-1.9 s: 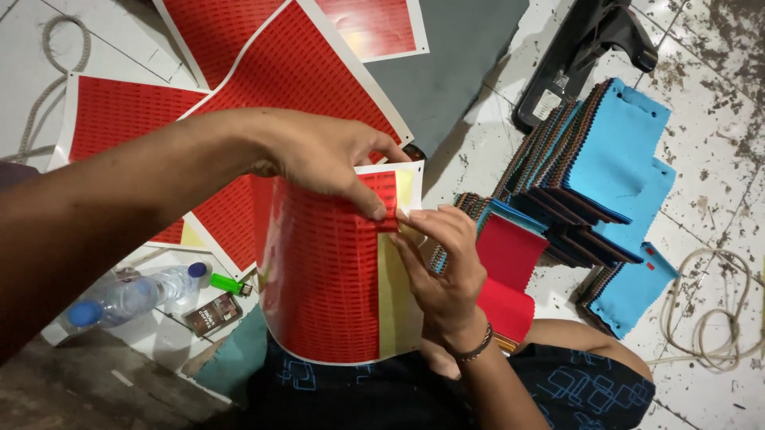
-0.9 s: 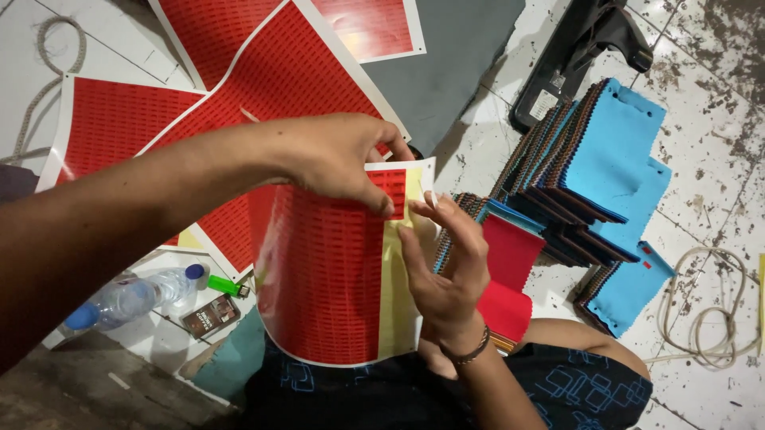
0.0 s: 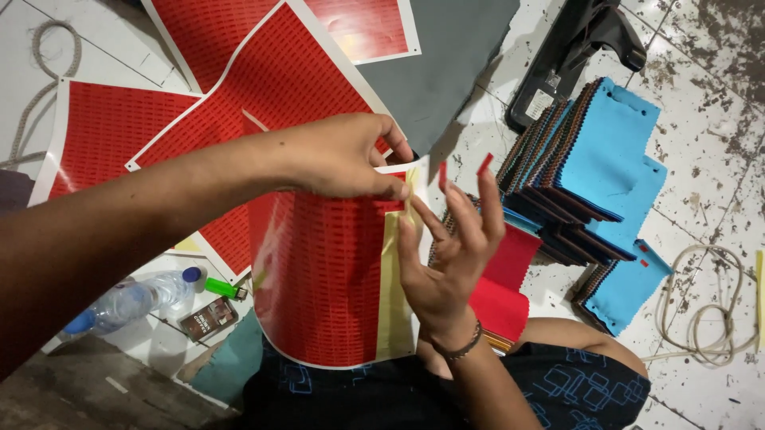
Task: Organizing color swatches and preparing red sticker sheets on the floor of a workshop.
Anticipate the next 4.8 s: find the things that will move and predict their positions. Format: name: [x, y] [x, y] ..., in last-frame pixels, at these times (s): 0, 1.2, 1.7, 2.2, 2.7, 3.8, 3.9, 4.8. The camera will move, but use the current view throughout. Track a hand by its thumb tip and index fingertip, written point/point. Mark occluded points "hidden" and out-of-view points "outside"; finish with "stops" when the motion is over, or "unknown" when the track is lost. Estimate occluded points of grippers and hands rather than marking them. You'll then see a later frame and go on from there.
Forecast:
red sticker sheet with yellow peeled strip: [336, 268] [304, 220] stops
small red sticker: [392, 205] hidden hidden [488, 219] hidden hidden hidden hidden
small red sticker: [485, 164] hidden [497, 243] hidden hidden hidden hidden [504, 227]
small red sticker: [442, 176] hidden [509, 263] hidden hidden hidden hidden hidden
left hand: [400, 191]/[402, 162] [484, 227]/[492, 212] [490, 213]/[491, 209] [483, 225]/[485, 211] [488, 229]/[492, 225] [478, 241]/[485, 221] [479, 242]/[485, 222] [482, 250]/[477, 245]
right hand: [401, 215]/[456, 190] [506, 230]/[506, 231] [503, 223]/[497, 226] [496, 227]/[499, 228] [514, 231]/[514, 226] [495, 225]/[507, 208] [496, 224]/[504, 209] [512, 229]/[527, 214]

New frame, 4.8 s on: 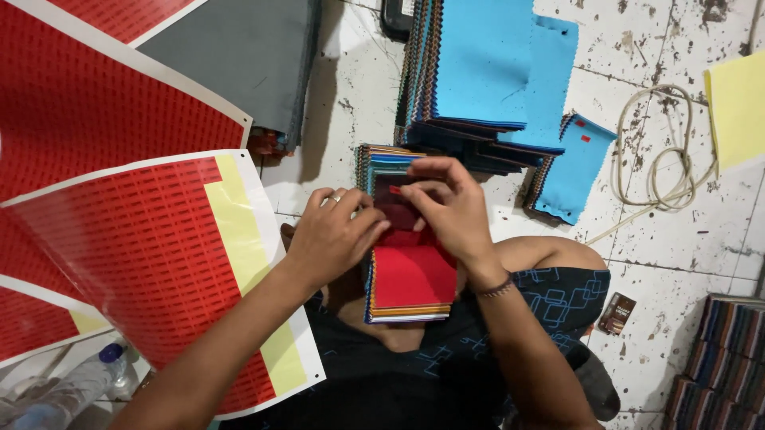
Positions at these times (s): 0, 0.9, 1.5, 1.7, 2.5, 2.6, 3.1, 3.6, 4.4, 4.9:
small red sticker: hidden hidden hidden hidden hidden hidden [405, 189] [388, 193] hidden hidden
left hand: [384, 222]/[378, 217] [380, 217]/[383, 194] [380, 218]/[384, 190] [381, 218]/[384, 190] [388, 202]/[394, 184] [388, 203]/[394, 190] [390, 228]/[385, 215] [393, 204]/[386, 197] [386, 205]/[385, 187] [387, 208]/[382, 183]
right hand: [403, 190]/[415, 164] [402, 183]/[405, 166] [396, 183]/[397, 163] [397, 184]/[392, 161] [407, 201]/[411, 169] [407, 201]/[411, 169] [408, 186]/[425, 155] [395, 191]/[406, 167] [398, 189]/[401, 187] [398, 183]/[403, 180]

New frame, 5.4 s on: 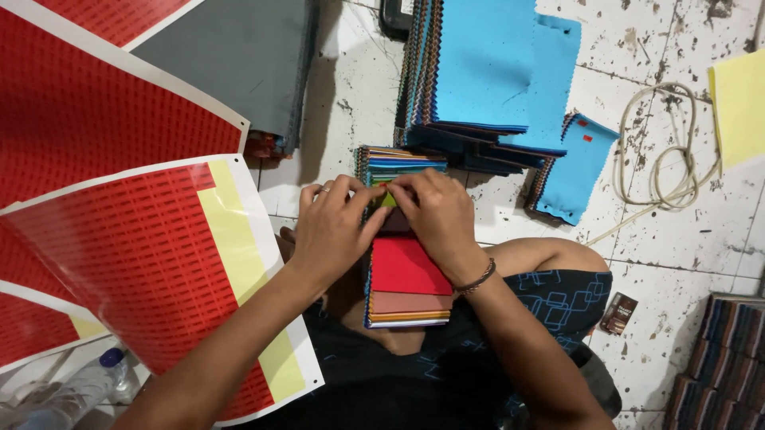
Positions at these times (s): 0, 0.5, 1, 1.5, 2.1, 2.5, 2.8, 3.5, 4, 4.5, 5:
red sticker sheet with yellow peeled strip: [172, 271] [172, 271] [172, 271] [172, 271] [172, 271] [172, 271] [200, 295] [190, 300] [197, 304] [208, 312] [201, 327]
multicolored fabric swatch book: [408, 252] [409, 253] [414, 254] [418, 278] [405, 292] [385, 304] [391, 290] [395, 287] [400, 287] [392, 285] [392, 285]
left hand: [386, 209]/[381, 191] [384, 191]/[379, 184] [393, 202]/[384, 188] [385, 329]/[391, 326] [394, 391]/[386, 362] [298, 287]/[294, 274] [194, 168]/[183, 176] [204, 201]/[194, 208] [216, 204]/[207, 206] [210, 222]/[217, 220] [193, 237]/[210, 230]
right hand: [392, 189]/[394, 185] [416, 200]/[419, 170] [412, 208]/[415, 163] [410, 265]/[404, 242] [405, 263]/[397, 239] [364, 251]/[351, 232] [267, 238]/[253, 219] [395, 220]/[401, 216] [396, 221]/[405, 222] [299, 241]/[296, 227] [208, 246]/[210, 223]

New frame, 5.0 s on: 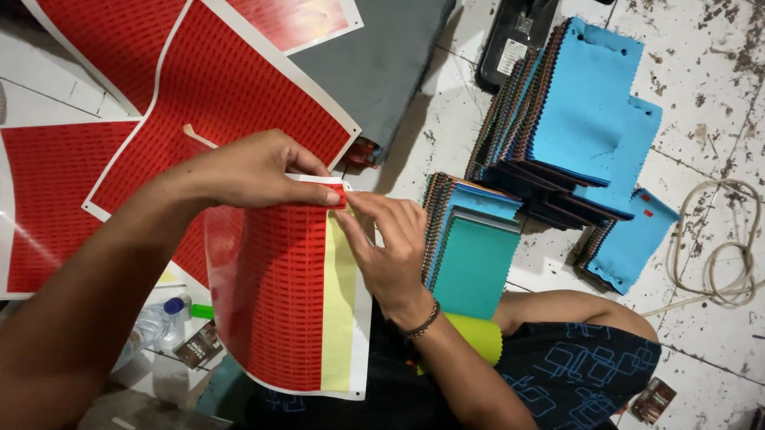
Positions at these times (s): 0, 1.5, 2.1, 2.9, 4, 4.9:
red sticker sheet with yellow peeled strip: [289, 287] [296, 285] [300, 281] [292, 248] stops
small red sticker: hidden [359, 187] [419, 226] [472, 261] [472, 270] [463, 228]
small red sticker: [337, 204] hidden hidden [491, 279] [486, 286] [476, 265]
left hand: [336, 200]/[342, 200] [352, 185]/[359, 192] [354, 182]/[362, 185] [452, 225]/[457, 212] [463, 233]/[466, 224] [455, 246]/[455, 231]
right hand: [336, 213]/[346, 194] [362, 198]/[401, 162] [367, 202]/[391, 176] [481, 227]/[478, 230] [471, 237]/[472, 239] [473, 230]/[484, 212]

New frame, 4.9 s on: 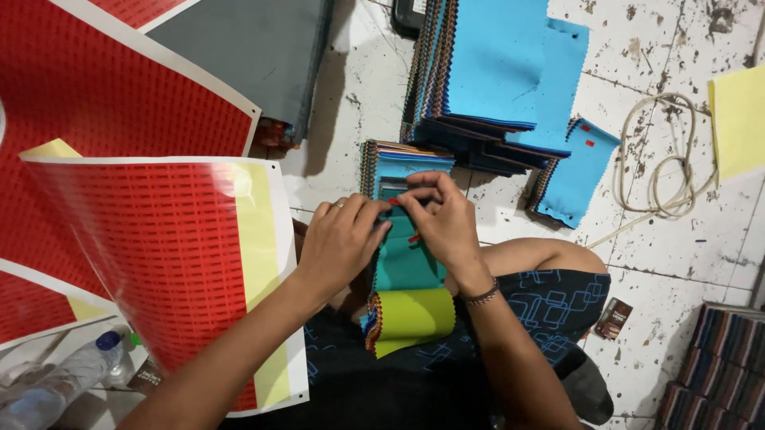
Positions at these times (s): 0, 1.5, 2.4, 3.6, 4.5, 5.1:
multicolored fabric swatch book: [410, 270] [412, 273] [410, 272] [415, 274] [417, 331] [420, 346]
small red sticker: [414, 239] [395, 202] hidden hidden hidden hidden
left hand: [388, 224]/[384, 208] [387, 228]/[380, 220] [385, 229]/[388, 205] [398, 240]/[391, 205] [428, 276]/[424, 276] [425, 344]/[405, 298]
right hand: [405, 203]/[413, 181] [403, 202]/[414, 159] [400, 200]/[405, 168] [432, 233]/[426, 193] [444, 372]/[437, 357] [440, 373]/[430, 349]

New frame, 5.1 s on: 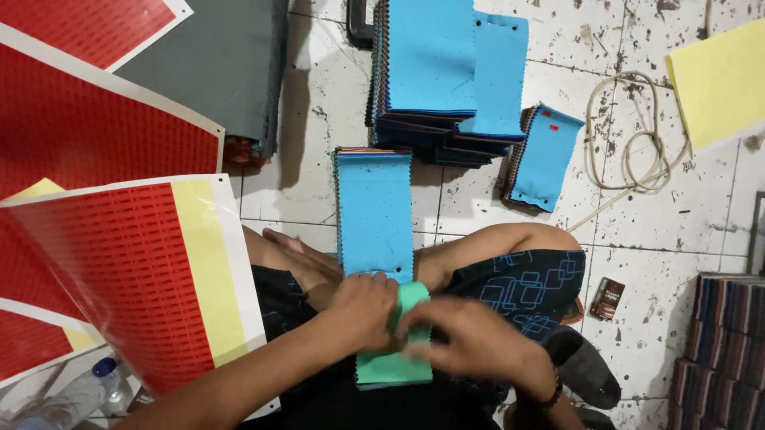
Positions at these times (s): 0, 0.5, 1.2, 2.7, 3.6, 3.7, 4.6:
multicolored fabric swatch book: [394, 334] [399, 326] [409, 227] [390, 258] [385, 209] stops
left hand: [407, 336]/[385, 293] [403, 349]/[388, 300] [419, 256]/[414, 217] [356, 150]/[361, 171] [370, 263]/[349, 218] [403, 328]/[394, 291] [381, 281]/[376, 260]
right hand: [410, 356]/[400, 334] [409, 297]/[407, 283] [461, 231]/[401, 216] [410, 211]/[424, 169] [404, 281]/[375, 273] [396, 286]/[369, 284] [442, 191]/[449, 169]

